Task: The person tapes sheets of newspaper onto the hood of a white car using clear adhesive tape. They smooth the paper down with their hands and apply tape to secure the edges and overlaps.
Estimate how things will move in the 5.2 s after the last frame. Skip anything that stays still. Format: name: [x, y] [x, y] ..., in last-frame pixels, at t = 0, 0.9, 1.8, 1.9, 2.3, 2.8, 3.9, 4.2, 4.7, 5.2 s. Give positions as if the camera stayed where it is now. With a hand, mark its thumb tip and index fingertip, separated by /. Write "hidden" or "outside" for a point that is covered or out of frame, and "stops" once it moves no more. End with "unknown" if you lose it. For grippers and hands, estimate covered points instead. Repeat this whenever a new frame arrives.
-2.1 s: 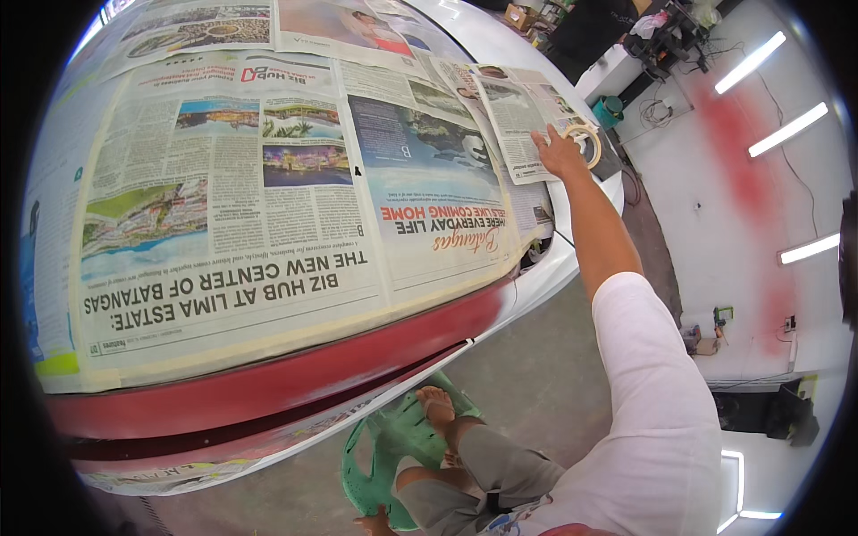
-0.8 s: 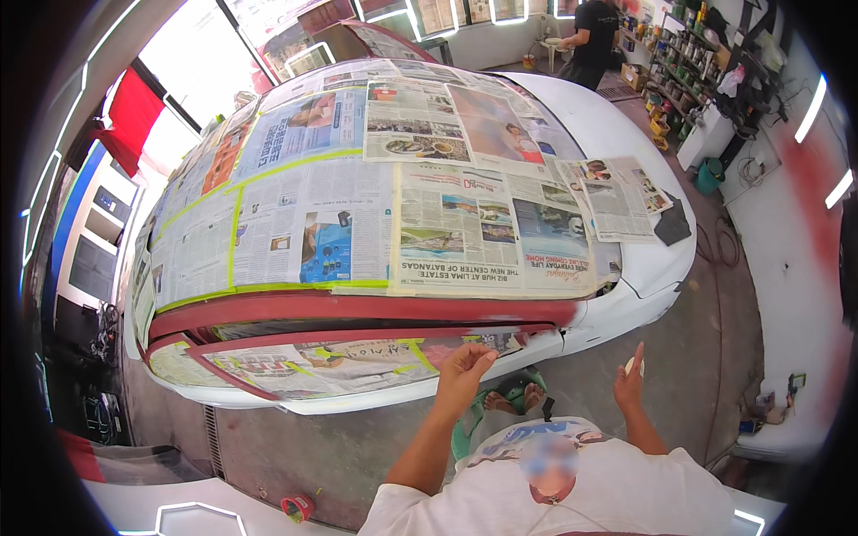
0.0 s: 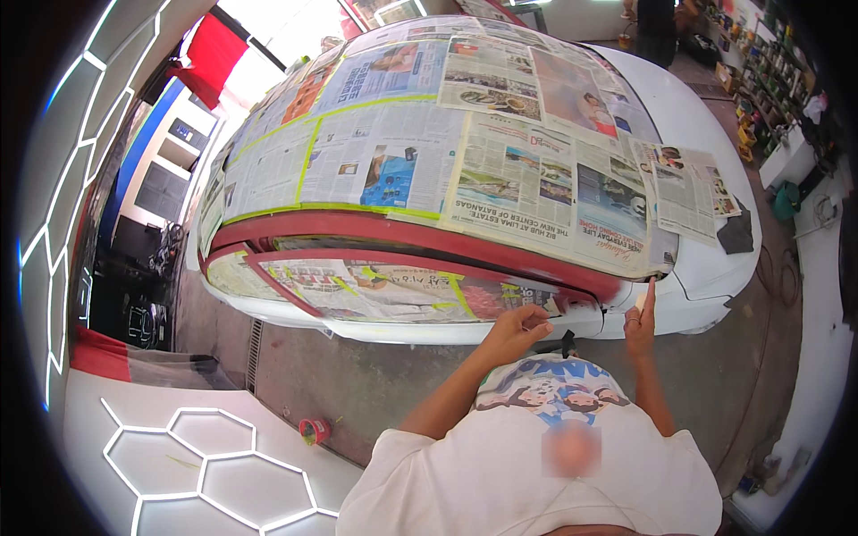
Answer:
roll of cream masking tape: [641, 303] [658, 326] [662, 343] [668, 351] [667, 362] [656, 353] [660, 366] [662, 374] [661, 379] [651, 401]
left hand: [550, 328]/[546, 320] [405, 216]/[365, 209] [389, 237]/[382, 221] [390, 234]/[384, 219] [392, 227]/[388, 220] [394, 228]/[392, 217] [405, 229]/[392, 211] [413, 232]/[399, 212] [445, 240]/[439, 225] [489, 299]/[495, 277]
right hand: [635, 312]/[653, 279] [658, 318]/[675, 288] [657, 341]/[672, 314] [660, 354]/[676, 328] [660, 365]/[675, 341] [651, 355]/[661, 332] [656, 368]/[669, 345] [657, 376]/[674, 353] [655, 382]/[672, 361] [644, 406]/[669, 385]

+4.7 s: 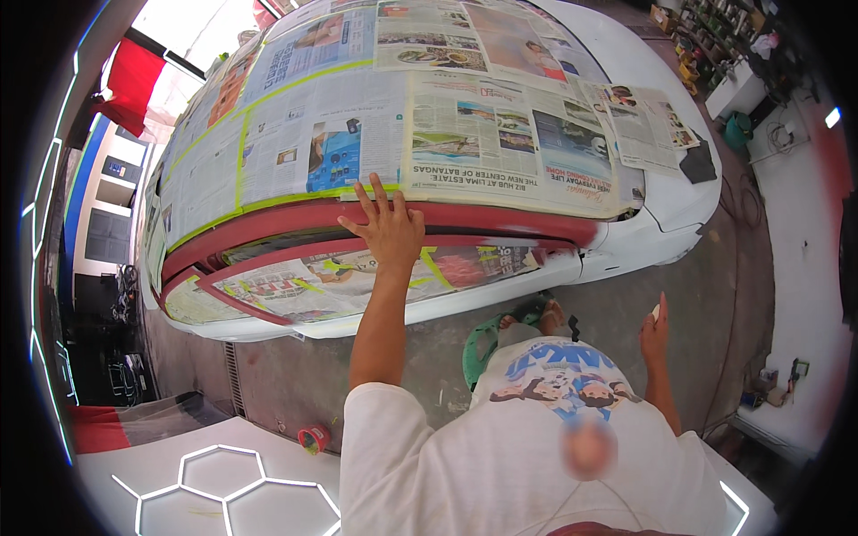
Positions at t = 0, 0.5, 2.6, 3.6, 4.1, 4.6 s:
roll of cream masking tape: [656, 314] [650, 337] [658, 339] [656, 351] [644, 361] [633, 378]
left hand: [407, 213]/[397, 198] [469, 267]/[472, 242] [518, 204]/[485, 208] [529, 226]/[520, 194] [511, 221]/[520, 203] [502, 213]/[532, 201]
right hand: [651, 317]/[661, 294] [643, 344]/[664, 318] [654, 342]/[657, 323] [650, 354]/[649, 340] [635, 362]/[637, 350] [625, 375]/[626, 365]

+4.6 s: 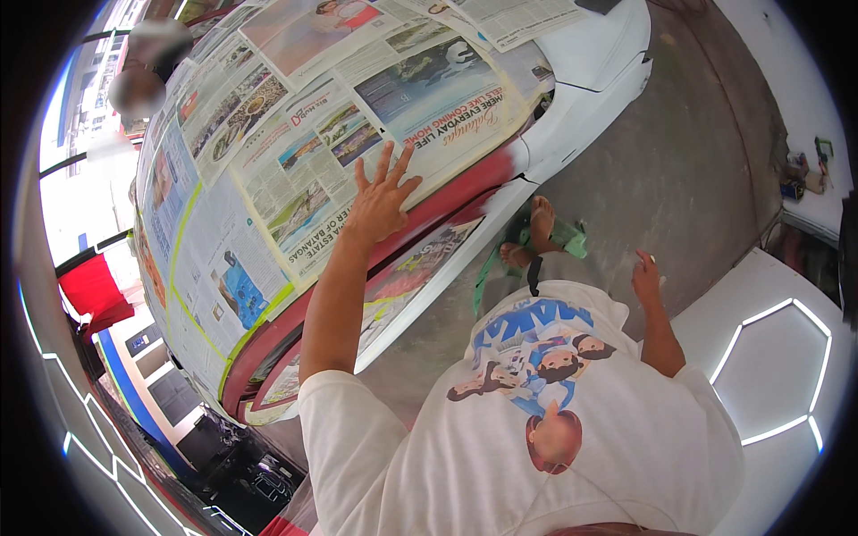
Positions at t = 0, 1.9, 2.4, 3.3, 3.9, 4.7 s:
roll of cream masking tape: [650, 261] [647, 296] [646, 241] [557, 177] [478, 232] [474, 267]
left hand: [396, 218]/[418, 182] [410, 149]/[393, 116] [363, 263]/[341, 251] [464, 264]/[456, 244] [420, 245]/[412, 219] [446, 254]/[449, 248]
right hand: [640, 262]/[637, 249] [639, 296]/[647, 278] [641, 241]/[654, 218] [553, 193]/[559, 136] [512, 262]/[469, 192] [510, 288]/[451, 248]

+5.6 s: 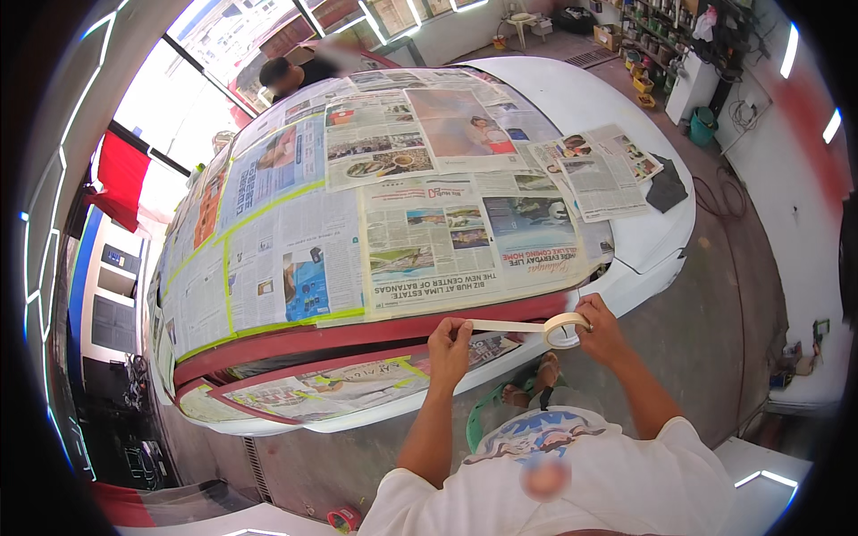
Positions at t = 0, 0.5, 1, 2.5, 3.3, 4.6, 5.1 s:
roll of cream masking tape: [566, 331] [552, 326] [554, 265] [551, 258] [403, 166] stops
left hand: [470, 322]/[470, 327] [449, 316]/[451, 321] [429, 248]/[428, 253] [426, 261]/[423, 265] [316, 193]/[312, 197] stops
right hand: [578, 327]/[575, 315] [557, 336]/[555, 324] [564, 275]/[555, 254] [557, 267]/[548, 249] [412, 162]/[393, 161] [398, 163]/[386, 164] [398, 165]/[385, 166]

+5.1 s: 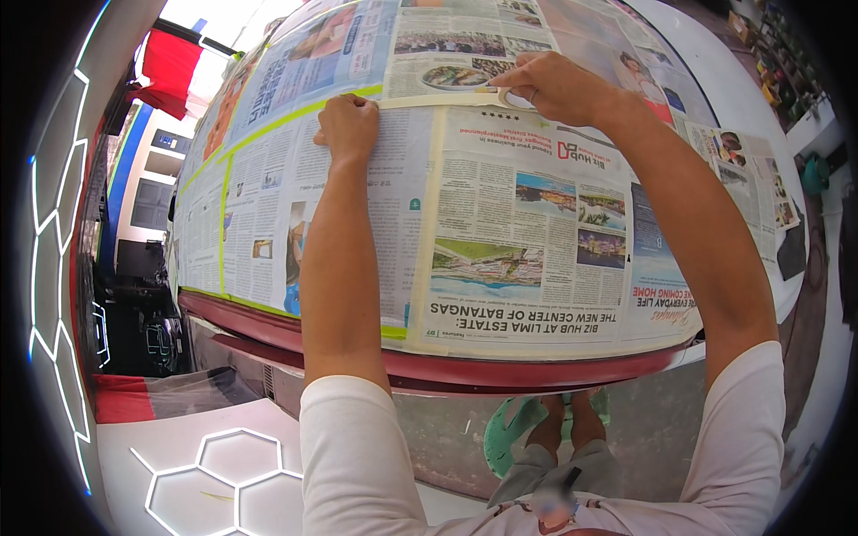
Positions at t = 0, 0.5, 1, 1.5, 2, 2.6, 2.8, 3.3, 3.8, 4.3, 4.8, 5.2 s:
roll of cream masking tape: [519, 96] [521, 91] [520, 95] [521, 101] [517, 105] [545, 84] [619, 92] [628, 126] [619, 131] [610, 128] [648, 133] [677, 138]
left hand: [369, 107]/[367, 106] [365, 103]/[363, 104] [367, 105]/[360, 106] [368, 108]/[363, 108] [380, 106]/[353, 80] [448, 131]/[415, 96] unknown
right hand: [516, 86]/[492, 83] [514, 79]/[494, 76] [519, 82]/[497, 79] [523, 91]/[495, 88] [520, 99]/[492, 94] [550, 84]/[516, 65] [614, 90]/[589, 64] [632, 122]/[606, 122] [620, 127]/[601, 130] [614, 126]/[595, 130] [617, 131]/[591, 128] [676, 128]/[660, 103]

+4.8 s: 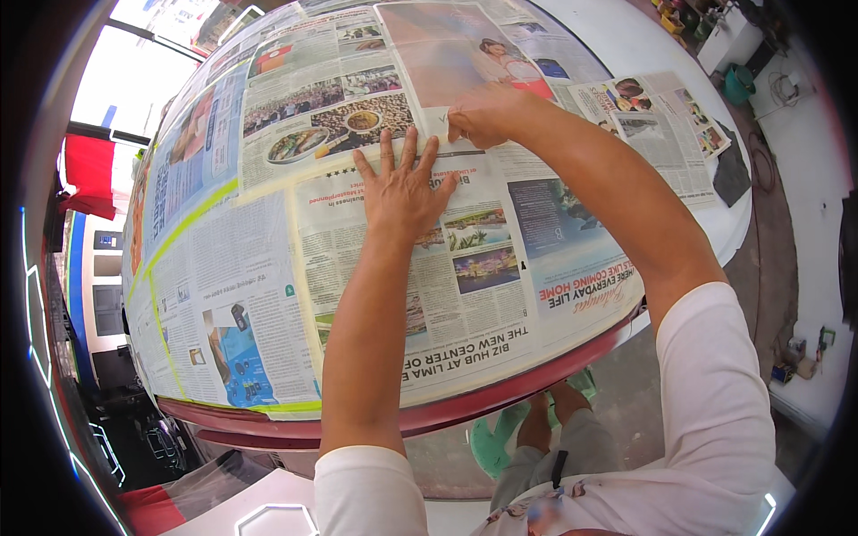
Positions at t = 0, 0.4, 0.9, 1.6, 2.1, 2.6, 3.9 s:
roll of cream masking tape: [515, 120] [550, 112] [554, 115] [553, 111] [566, 100] [582, 118] [566, 131]
right hand: [478, 132]/[452, 138] [547, 102]/[520, 82] [557, 113]/[533, 109] [571, 103]/[535, 95] [575, 87]/[549, 74] [593, 116]/[558, 122] [569, 132]/[545, 130]

